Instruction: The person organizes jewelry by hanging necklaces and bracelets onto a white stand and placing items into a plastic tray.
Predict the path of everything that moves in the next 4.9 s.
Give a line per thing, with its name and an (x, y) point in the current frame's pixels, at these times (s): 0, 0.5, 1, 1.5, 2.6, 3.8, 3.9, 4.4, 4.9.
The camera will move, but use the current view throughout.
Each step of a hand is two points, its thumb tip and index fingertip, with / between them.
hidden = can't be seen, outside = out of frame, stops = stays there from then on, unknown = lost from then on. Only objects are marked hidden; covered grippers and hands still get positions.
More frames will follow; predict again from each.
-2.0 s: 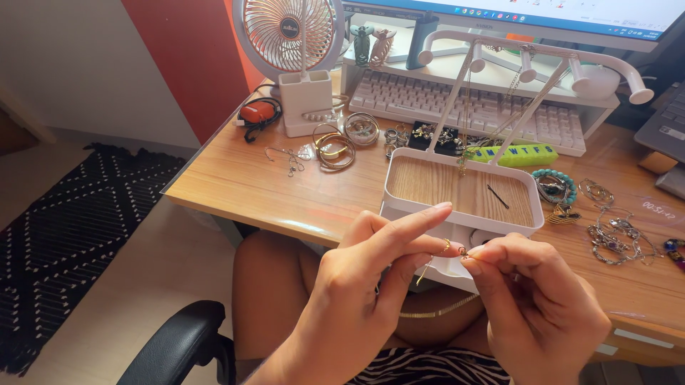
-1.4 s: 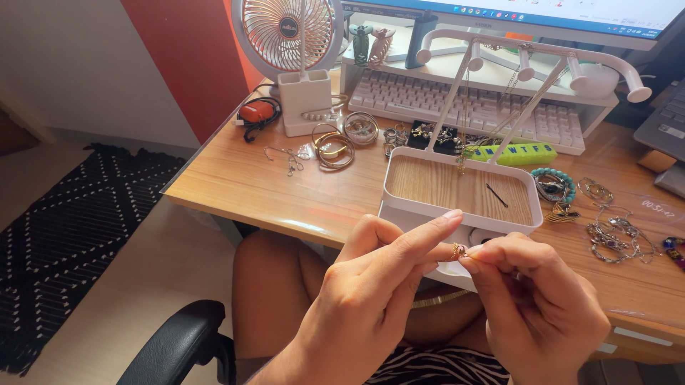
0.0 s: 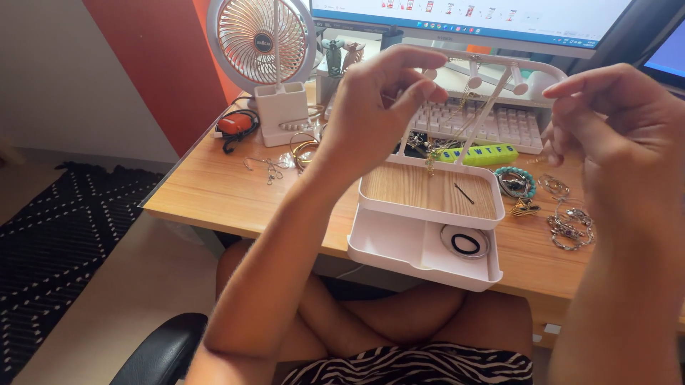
gold chain necklace: (487, 98) (482, 76) (472, 71) (464, 71) (464, 70) (467, 57) stops
left hand: (431, 88)/(441, 59) (429, 58)/(431, 42) (421, 52)/(416, 56) (420, 60)/(412, 65) (417, 81)/(406, 79) (403, 127)/(400, 128) (404, 127)/(400, 129) (405, 136)/(404, 135) (409, 140)/(407, 137)
right hand: (561, 98)/(558, 100) (549, 88)/(550, 90) (537, 99)/(535, 98) (531, 102)/(525, 98) (512, 116)/(524, 110) (540, 147)/(539, 150) (530, 151)/(530, 150) (513, 158)/(515, 151) (520, 170)/(522, 166)

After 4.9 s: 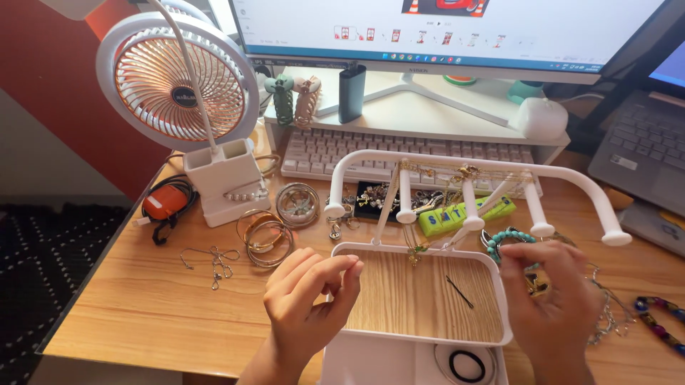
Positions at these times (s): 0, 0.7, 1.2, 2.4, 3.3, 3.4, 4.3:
silver link bracelet: (601, 295) (601, 295) (555, 250) (552, 274) (494, 267) (484, 280) (471, 281)
left hand: (352, 255)/(347, 259) (329, 218)/(324, 221) (330, 225)/(324, 229) (518, 296)/(522, 288) (476, 258)/(478, 245) (466, 257)/(468, 246) (468, 273)/(449, 261)
right hand: (504, 258)/(508, 257) (560, 254)/(570, 243) (546, 247)/(560, 252) (598, 275)/(599, 262) (493, 265)/(485, 258) (488, 263)/(483, 258) (476, 258)/(466, 247)

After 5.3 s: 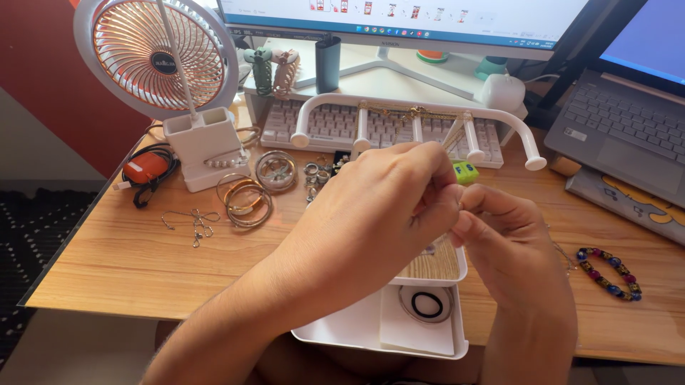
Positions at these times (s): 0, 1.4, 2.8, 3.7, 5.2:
silver link bracelet: (441, 237) (470, 231) (510, 155) (528, 143) (516, 152)
left hand: (457, 198)/(437, 191) (409, 204)/(396, 205) (455, 180)/(473, 187) (496, 199)/(484, 165) (445, 190)/(470, 196)
right hand: (458, 220)/(443, 211) (503, 238)/(495, 210) (562, 133)/(560, 118) (545, 136)/(567, 106) (533, 200)/(534, 171)

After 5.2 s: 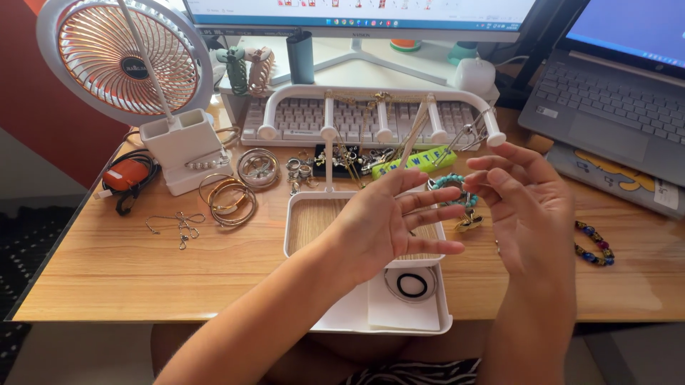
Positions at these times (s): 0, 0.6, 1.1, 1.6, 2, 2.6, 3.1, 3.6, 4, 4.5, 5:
thin silver pendant necklace: (488, 200) (488, 200) (488, 200) (504, 185) (484, 129) (447, 227) (438, 214) (410, 202) (397, 198) (420, 200) (422, 196)
left hand: (414, 171)/(439, 176) (389, 204)/(406, 182) (398, 252)/(410, 217) (403, 268)/(414, 234) (398, 259)/(406, 229) (454, 278)/(452, 244) (430, 266)/(440, 264) (380, 224)/(393, 232) (380, 223)/(400, 207) (393, 235)/(419, 200) (404, 243)/(424, 197)
right hand: (497, 174)/(496, 147) (561, 219)/(563, 212) (508, 206)/(510, 192) (511, 193)/(516, 194) (557, 169)/(563, 167) (492, 218)/(506, 211) (519, 215)/(524, 215) (479, 233)/(495, 218) (453, 234)/(470, 219) (448, 229)/(453, 219) (436, 224)/(447, 209)

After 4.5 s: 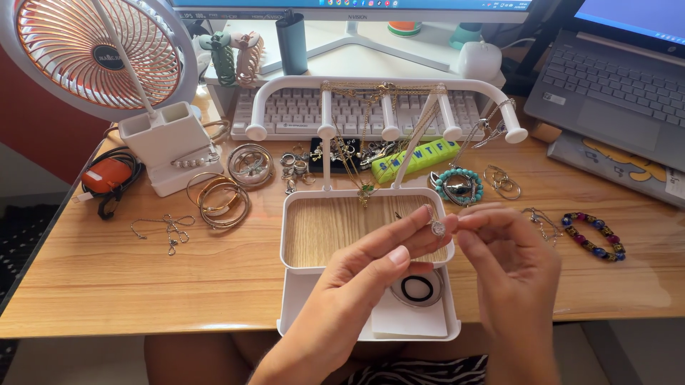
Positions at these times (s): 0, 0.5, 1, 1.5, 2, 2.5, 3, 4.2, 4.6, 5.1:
thin silver pendant necklace: (439, 228) (444, 221) (446, 223) (429, 236) (419, 213) (398, 222) (426, 223) (446, 231) (419, 215) (417, 214)
left hand: (401, 254)/(428, 209) (415, 264)/(434, 208) (401, 251)/(414, 206) (413, 285)/(413, 228) (383, 243)/(382, 225) (386, 227)/(384, 211) (414, 225)/(417, 192) (437, 212)/(438, 203) (378, 193)/(375, 189) (364, 216)/(362, 213)
right hand: (457, 238)/(463, 228) (445, 234)/(458, 218) (487, 219)/(485, 217) (463, 217)/(468, 188) (452, 227)/(463, 200) (423, 236)/(425, 209) (435, 228)/(425, 216) (462, 230)/(439, 222) (451, 236)/(442, 214) (490, 219)/(486, 212)

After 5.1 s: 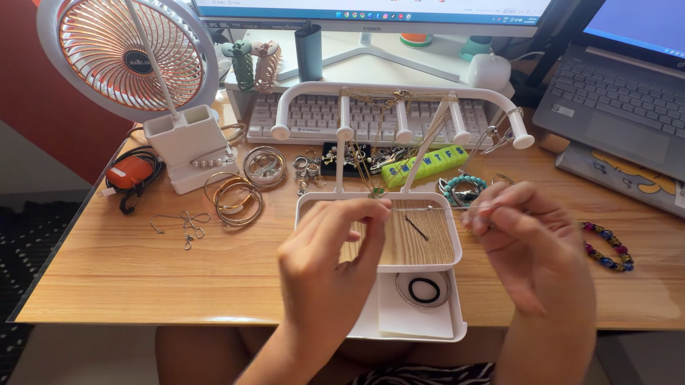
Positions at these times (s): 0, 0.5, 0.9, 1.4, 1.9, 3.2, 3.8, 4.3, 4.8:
silver link bracelet: (497, 135) (497, 135) (497, 135) (497, 135) (497, 135) (473, 110) stops
thin silver pendant necklace: (430, 209) (515, 171) (514, 174) (512, 185) (503, 158) (499, 154) (491, 154) (473, 146) (477, 144)
left hand: (380, 209)/(379, 205) (426, 231)/(418, 218) (442, 232)/(433, 219) (457, 237)/(446, 226) (448, 239)/(440, 229) (440, 246)/(432, 233) (444, 248)/(436, 236) (447, 242)/(439, 229) (444, 243)/(435, 230)
right hand: (499, 218)/(495, 211) (536, 150)/(550, 138) (548, 122)/(558, 110) (538, 131)/(543, 129) (550, 106)/(535, 97) (490, 101)/(480, 85) (524, 140)/(519, 129) (481, 90)/(477, 81) (510, 118)/(503, 100)

